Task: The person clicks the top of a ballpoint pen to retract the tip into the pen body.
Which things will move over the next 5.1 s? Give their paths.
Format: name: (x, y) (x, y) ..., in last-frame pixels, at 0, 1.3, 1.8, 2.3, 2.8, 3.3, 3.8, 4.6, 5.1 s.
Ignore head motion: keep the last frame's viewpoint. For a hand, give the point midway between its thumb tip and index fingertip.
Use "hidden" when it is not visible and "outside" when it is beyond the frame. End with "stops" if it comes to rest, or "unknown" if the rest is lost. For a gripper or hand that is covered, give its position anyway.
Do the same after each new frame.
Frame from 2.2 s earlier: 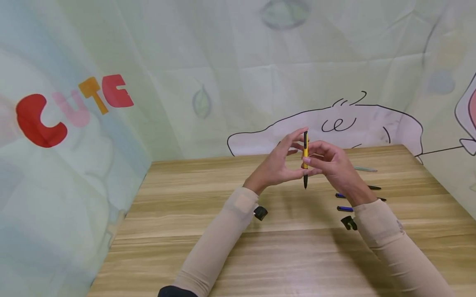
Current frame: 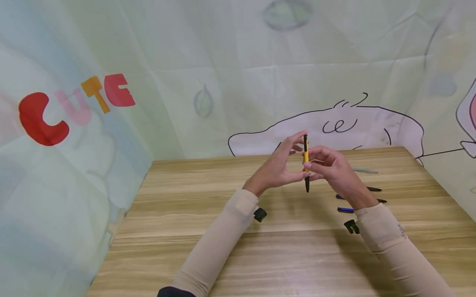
yellow and black ballpoint pen: (306, 163) (327, 165) (334, 167) (339, 168) (344, 168) (346, 168) (348, 170) (351, 172) (353, 173)
left hand: (298, 154) (263, 163) (253, 167) (245, 169) (237, 171) (234, 173) (231, 176) (229, 178) (227, 179)
right hand: (295, 162) (315, 164) (322, 167) (326, 168) (331, 167) (332, 167) (334, 169) (338, 173) (340, 174)

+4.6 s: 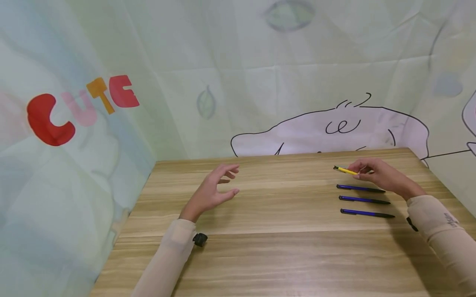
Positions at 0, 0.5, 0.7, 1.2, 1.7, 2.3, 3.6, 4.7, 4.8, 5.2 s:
right hand: (340, 174) (343, 175) (343, 176) (343, 178) (343, 178) (342, 177) (341, 177) (341, 177) (341, 180) (345, 185)

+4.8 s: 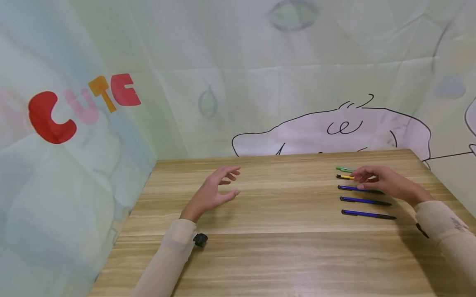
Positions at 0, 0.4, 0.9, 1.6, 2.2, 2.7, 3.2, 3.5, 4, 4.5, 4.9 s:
right hand: (343, 181) (346, 186) (349, 186) (350, 187) (349, 187) (350, 189) (349, 189) (350, 190) (350, 187) stops

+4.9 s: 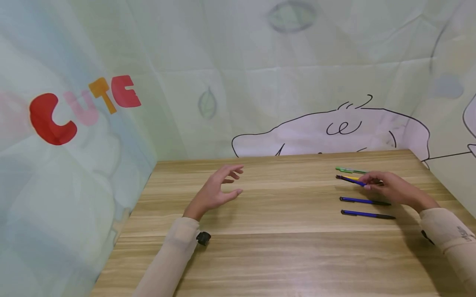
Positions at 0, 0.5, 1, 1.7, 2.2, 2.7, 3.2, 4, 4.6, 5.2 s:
blue and black ballpoint pen: (361, 183) (361, 182) (359, 180) (355, 176) (351, 174) (345, 173) (338, 173) (326, 172) (318, 169) (313, 167)
left hand: (235, 178) (236, 178) (240, 176) (248, 171) (255, 168) (261, 166) (266, 165) (275, 163) (281, 162) (287, 161)
right hand: (351, 184) (349, 182) (347, 180) (343, 177) (338, 175) (333, 175) (327, 175) (315, 173) (307, 171) (301, 169)

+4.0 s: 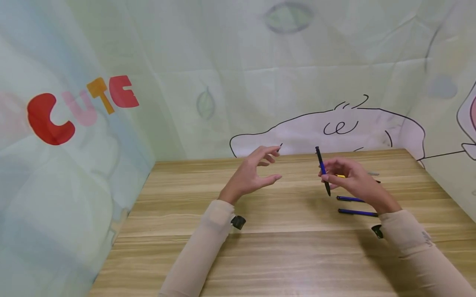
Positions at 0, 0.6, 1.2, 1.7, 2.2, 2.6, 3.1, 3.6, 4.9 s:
blue and black ballpoint pen: (323, 171) (315, 168) (309, 166) (305, 166) (301, 165) stops
left hand: (272, 162) (278, 161) (284, 160) (288, 160) stops
right hand: (312, 173) (304, 170) (298, 168) (294, 168) (290, 167) stops

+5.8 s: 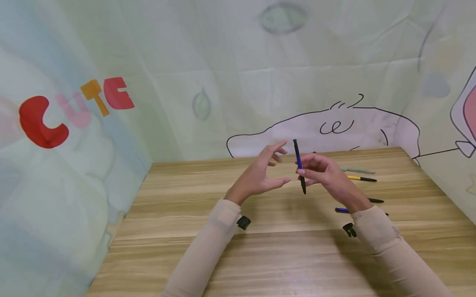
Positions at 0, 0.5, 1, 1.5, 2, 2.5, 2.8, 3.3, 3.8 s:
blue and black ballpoint pen: (300, 166) (306, 168) (316, 170) (325, 174) (336, 176) (345, 177) (348, 177) (351, 179) (353, 181)
left hand: (278, 161) (264, 167) (252, 170) (242, 173) (233, 175) (228, 176) (226, 177) (223, 179) (222, 180)
right hand: (288, 168) (295, 171) (305, 174) (315, 176) (325, 177) (334, 178) (337, 178) (340, 179) (341, 180)

